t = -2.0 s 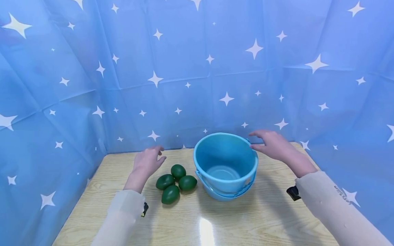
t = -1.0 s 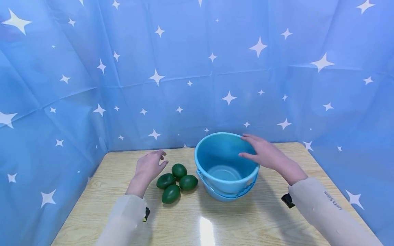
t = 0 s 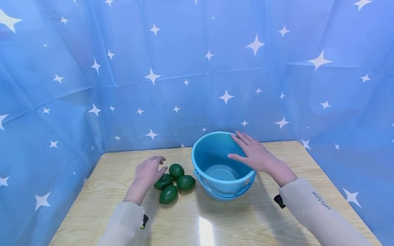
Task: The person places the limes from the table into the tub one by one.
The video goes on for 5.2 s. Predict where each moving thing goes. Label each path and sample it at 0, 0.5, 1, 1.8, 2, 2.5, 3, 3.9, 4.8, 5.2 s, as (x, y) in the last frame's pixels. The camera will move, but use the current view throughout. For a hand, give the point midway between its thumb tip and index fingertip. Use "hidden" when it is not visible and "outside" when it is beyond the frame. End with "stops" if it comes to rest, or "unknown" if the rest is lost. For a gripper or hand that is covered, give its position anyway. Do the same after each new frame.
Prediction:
left hand: (171, 165) (171, 167) (170, 169) (172, 172) (173, 174) (173, 177) (172, 179) stops

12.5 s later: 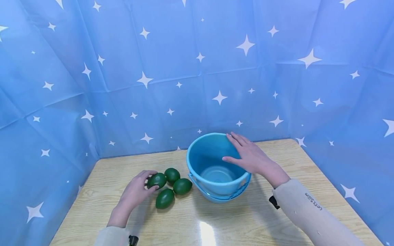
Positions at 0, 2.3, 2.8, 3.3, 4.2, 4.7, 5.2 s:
dark green lime: (156, 180) (158, 177) (158, 176) (159, 175) (158, 174) (159, 172) (159, 171)
left hand: (162, 180) (164, 176) (164, 176) (164, 175) (164, 174) stops

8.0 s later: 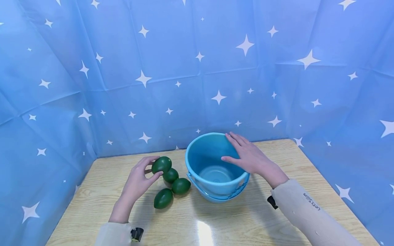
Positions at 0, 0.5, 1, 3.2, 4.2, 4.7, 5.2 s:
dark green lime: (161, 165) (162, 165) (162, 164) (166, 160) (169, 159) (171, 159) (173, 158)
left hand: (166, 165) (166, 164) (167, 164) (170, 161) (173, 160) (175, 159) (177, 159)

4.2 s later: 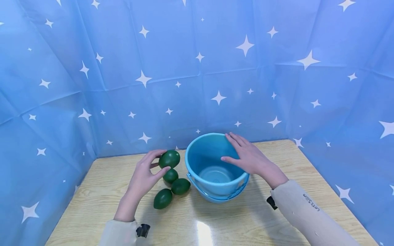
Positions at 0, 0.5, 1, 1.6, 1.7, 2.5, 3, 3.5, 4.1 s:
dark green lime: (169, 159) (171, 159) (173, 159) (176, 158) (177, 158) (180, 157) (184, 156) (187, 155) (191, 155)
left hand: (173, 160) (175, 159) (177, 159) (180, 158) (181, 158) (185, 157) (188, 156) (191, 156) (195, 156)

